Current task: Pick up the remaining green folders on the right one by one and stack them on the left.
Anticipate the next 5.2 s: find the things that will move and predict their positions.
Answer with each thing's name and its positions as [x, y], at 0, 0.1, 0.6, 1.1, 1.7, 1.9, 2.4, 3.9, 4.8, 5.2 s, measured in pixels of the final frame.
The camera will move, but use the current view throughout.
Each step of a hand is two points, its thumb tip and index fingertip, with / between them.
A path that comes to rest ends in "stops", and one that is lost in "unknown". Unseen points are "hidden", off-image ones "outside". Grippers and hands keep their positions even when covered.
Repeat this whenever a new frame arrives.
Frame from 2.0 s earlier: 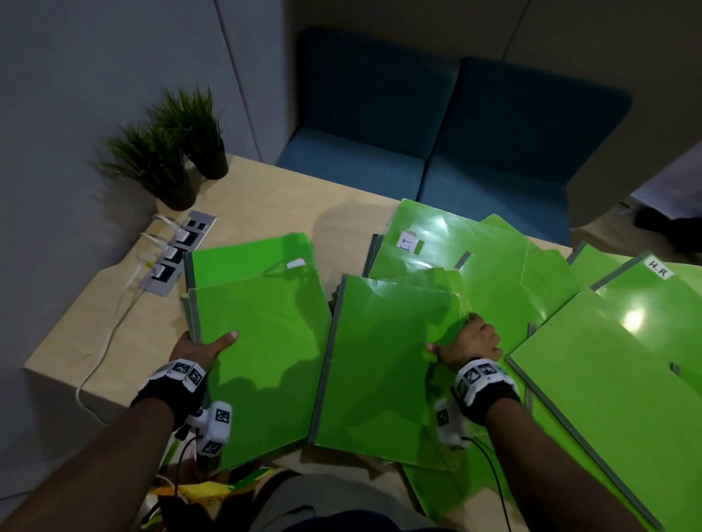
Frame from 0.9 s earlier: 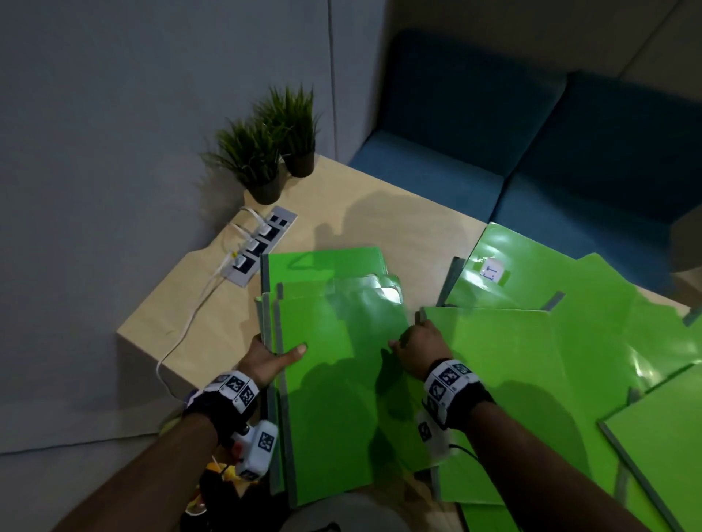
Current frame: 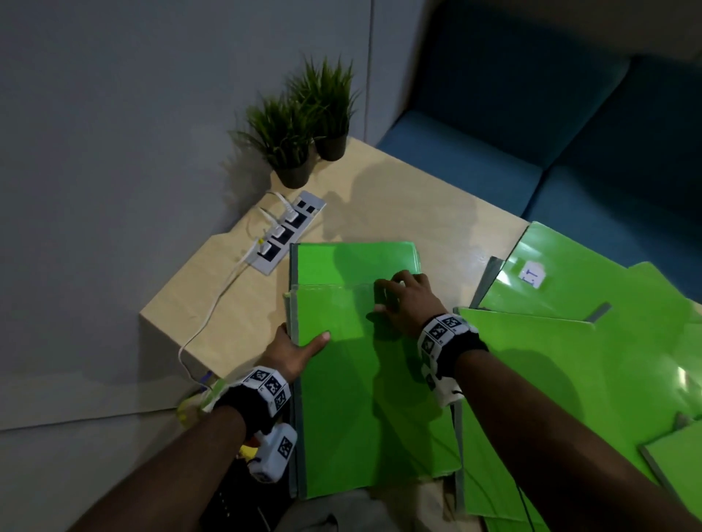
stack of green folders: [365, 367] [367, 363] [365, 355] [354, 357] [469, 302] [527, 371] [514, 407] [528, 427] [542, 436] [512, 423]
plain green folder: [371, 386] [370, 386] [366, 371] [357, 378] [475, 330] [526, 392] [511, 425] hidden hidden hidden
plain green folder: [534, 411] [534, 411] [518, 416] [506, 403] outside outside outside [532, 457] [544, 462] [510, 443]
left hand: [329, 330]/[294, 326] [331, 327]/[294, 325] [331, 313]/[312, 315] [327, 332]/[311, 309] [437, 292]/[415, 264] [492, 336]/[467, 307] [479, 363]/[469, 345] [504, 370]/[460, 336] [513, 378]/[474, 349] [474, 369]/[466, 349]
right hand: [375, 308]/[378, 288] [391, 309]/[386, 283] [581, 398]/[624, 405] [561, 370]/[578, 380] outside outside outside [586, 404]/[612, 398] [594, 367]/[602, 355] outside

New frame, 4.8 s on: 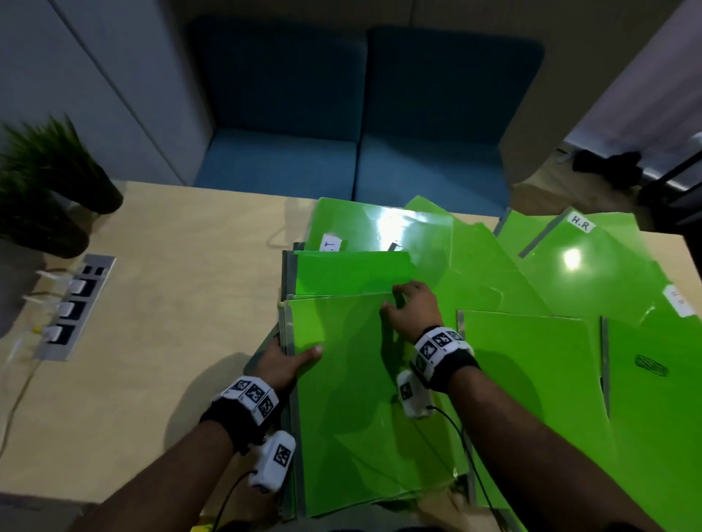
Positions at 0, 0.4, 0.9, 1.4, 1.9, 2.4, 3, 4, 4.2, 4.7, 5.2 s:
stack of green folders: [367, 378] [345, 380] [287, 379] [288, 380] [296, 381] [264, 397] [290, 381] [294, 383] stops
plain green folder: [371, 400] [352, 398] [290, 397] [292, 391] [303, 392] [260, 416] hidden hidden hidden hidden hidden
plain green folder: [537, 400] [522, 412] [515, 391] [433, 365] [429, 306] [335, 336] [290, 402] [299, 404] stops
green folder with small I.T label: [384, 233] [384, 233] [384, 233] [384, 233] [384, 233] [384, 233] [384, 233] [399, 269] [410, 278] [456, 277] [449, 369]
left hand: [321, 345]/[299, 332] [294, 352]/[287, 336] [234, 352]/[228, 342] [237, 352]/[233, 350] [245, 353]/[237, 352] [236, 350]/[230, 347] [239, 347]/[226, 344] [245, 349]/[235, 346] stops
right hand: [385, 302]/[395, 288] [531, 361]/[581, 362] [563, 320]/[596, 332] [473, 317]/[487, 323] [498, 231]/[518, 222] [379, 252]/[392, 240] [327, 324]/[347, 327] [444, 335]/[445, 313] [443, 311]/[476, 316] [520, 286]/[534, 275] [434, 331]/[407, 270]

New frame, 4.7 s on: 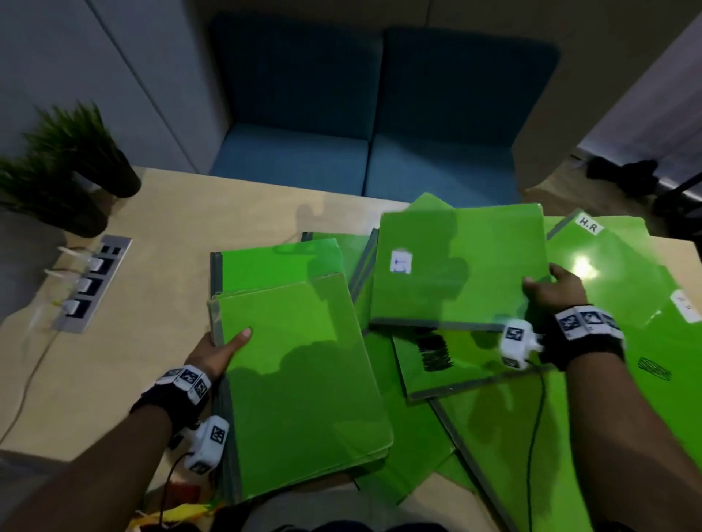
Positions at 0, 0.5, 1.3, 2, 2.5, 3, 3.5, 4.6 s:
stack of green folders: [296, 367] [300, 367] [300, 369] [298, 369] [295, 369] [292, 369] [287, 373] [264, 382]
green folder with small I.T label: [461, 269] [446, 346] [401, 194] [233, 376] [287, 379] [293, 395] [276, 395] [192, 378]
plain green folder: [510, 450] [510, 450] [510, 450] [510, 450] [502, 459] [511, 466] [447, 436] [185, 353]
left hand: [250, 328]/[236, 330] [254, 327]/[239, 328] [252, 328]/[239, 330] [239, 325]/[233, 331] [246, 340]/[240, 332] [244, 336]/[234, 331] [237, 344]/[229, 338] [256, 331]/[245, 327]
right hand: [525, 282]/[540, 272] [437, 323]/[413, 263] [459, 165]/[456, 158] [348, 330]/[351, 308] [464, 369]/[457, 325] [469, 356]/[474, 319] [426, 338]/[441, 307] [293, 223]/[287, 203]

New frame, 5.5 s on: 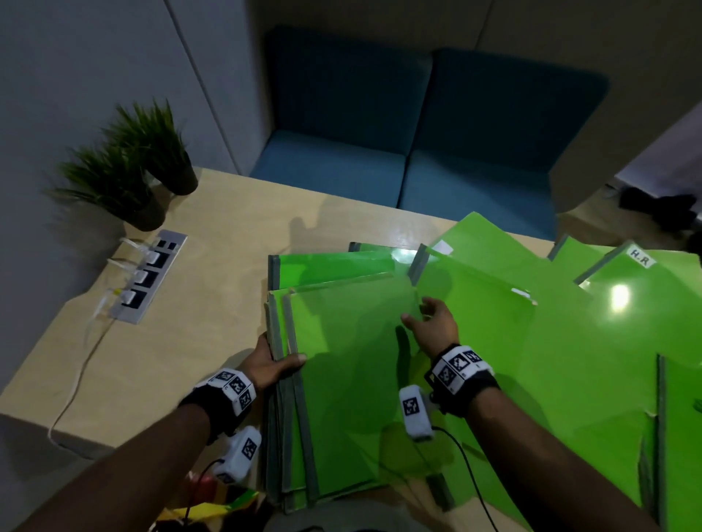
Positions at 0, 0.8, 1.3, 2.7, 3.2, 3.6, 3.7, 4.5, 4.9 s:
stack of green folders: [346, 378] [349, 375] [347, 381] [347, 383] [325, 395] [355, 382] [353, 381] [346, 382] [313, 381]
plain green folder: [360, 384] [353, 389] [353, 396] [352, 403] [319, 415] hidden hidden hidden hidden
green folder with small white tab: [483, 329] [483, 329] [484, 330] [492, 322] [421, 351] [361, 398] [361, 398] [353, 392] [322, 397]
darker green folder: hidden hidden hidden hidden hidden [427, 281] [427, 281] [427, 281] [404, 313]
left hand: [309, 357]/[278, 329] [306, 351]/[269, 331] [310, 354]/[277, 332] [308, 358]/[275, 336] [310, 354]/[276, 336] [306, 346]/[272, 335] [308, 350]/[275, 335] [308, 354]/[283, 336] [271, 363]/[256, 343]
right hand: [401, 316]/[424, 302] [362, 304]/[363, 267] [433, 291]/[454, 269] [529, 295]/[553, 285] [474, 315]/[474, 306] [401, 332]/[417, 331] [402, 313]/[417, 290] [370, 311]/[381, 293] [424, 326]/[465, 315]

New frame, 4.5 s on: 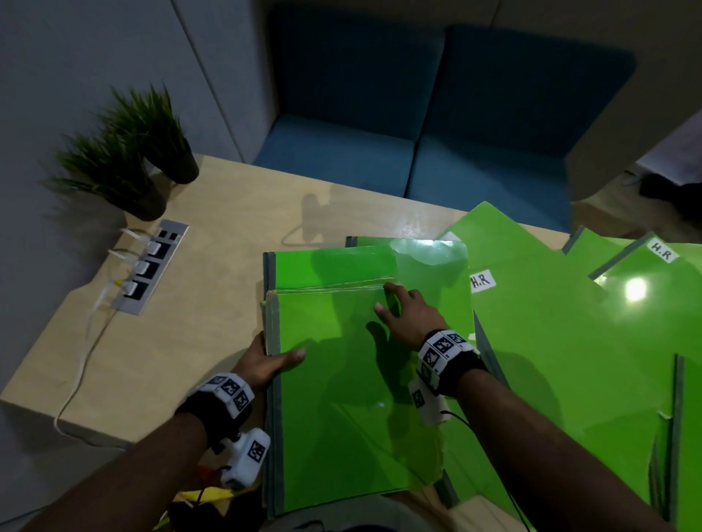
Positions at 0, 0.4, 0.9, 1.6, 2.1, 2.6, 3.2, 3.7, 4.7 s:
stack of green folders: [349, 378] [315, 377] [315, 381] [385, 343] [387, 365] [392, 366] [386, 366] [331, 358] [321, 350]
green folder with small white tab: [353, 395] [322, 397] [320, 399] [396, 367] [394, 383] [403, 385] hidden hidden hidden
darker green folder: [433, 280] [409, 309] [389, 300] [556, 344] [528, 339] [589, 271] [404, 372] [337, 370] [327, 353]
green Task List folder: hidden hidden hidden hidden hidden hidden hidden [483, 384] [521, 293]
green folder with wide I.T label: [496, 236] [496, 236] [496, 236] [496, 236] [496, 236] [496, 236] [496, 236] [496, 236] [459, 233]
left hand: [309, 350]/[285, 330] [272, 359]/[257, 338] [258, 364]/[246, 343] [342, 322]/[326, 304] [342, 337]/[327, 329] [354, 336]/[316, 327] [344, 332]/[328, 323] [288, 346]/[276, 341] [271, 337]/[263, 333]
right hand: [374, 306]/[386, 287] [429, 321]/[472, 311] [411, 317]/[433, 313] [596, 319]/[629, 314] [556, 319]/[603, 320] [677, 234]/[686, 239] [450, 347]/[461, 325] [473, 324]/[498, 306] [551, 234]/[572, 242]

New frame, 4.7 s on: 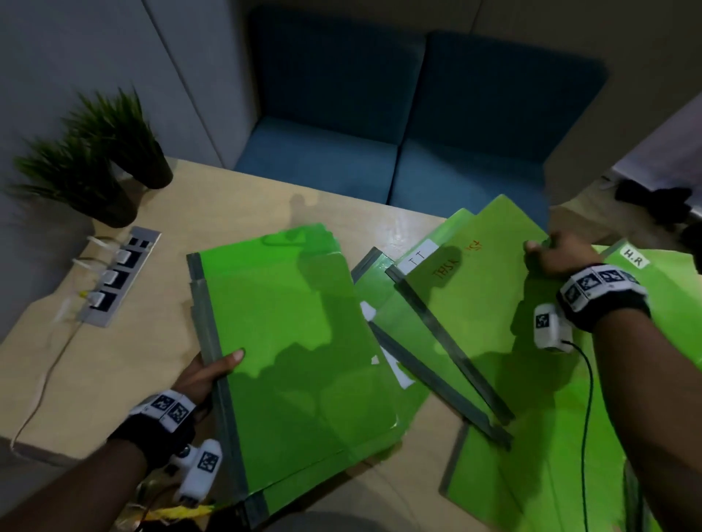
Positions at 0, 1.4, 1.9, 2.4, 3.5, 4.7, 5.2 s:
stack of green folders: [298, 362] [314, 364] [310, 369] [298, 395] [297, 391] [300, 384] [302, 383]
darker green folder: [302, 367] [319, 369] hidden hidden hidden hidden hidden
green Task List folder: [499, 302] [497, 241] [338, 368] [303, 416] [303, 410] [304, 403] [306, 399]
green folder with wide I.T label: [439, 241] [447, 150] [314, 260] [285, 300] hidden hidden hidden
green folder with dark spine: [461, 395] [461, 395] [461, 395] [461, 395] [451, 337] [443, 356] [483, 299]
green folder with torn label: [389, 340] [389, 340] [389, 340] [389, 340] [389, 340] [371, 279] [407, 232]
left hand: [246, 350]/[238, 345] [265, 336]/[244, 336] [247, 346]/[244, 337] [246, 384]/[243, 351] [236, 391]/[235, 364] [236, 382]/[231, 377] [233, 377]/[224, 361]
right hand: [527, 242]/[548, 250] [560, 178]/[571, 177] [385, 306]/[396, 301] [360, 310]/[374, 323] [477, 334]/[513, 289] [447, 305]/[453, 294] [510, 256]/[516, 244]

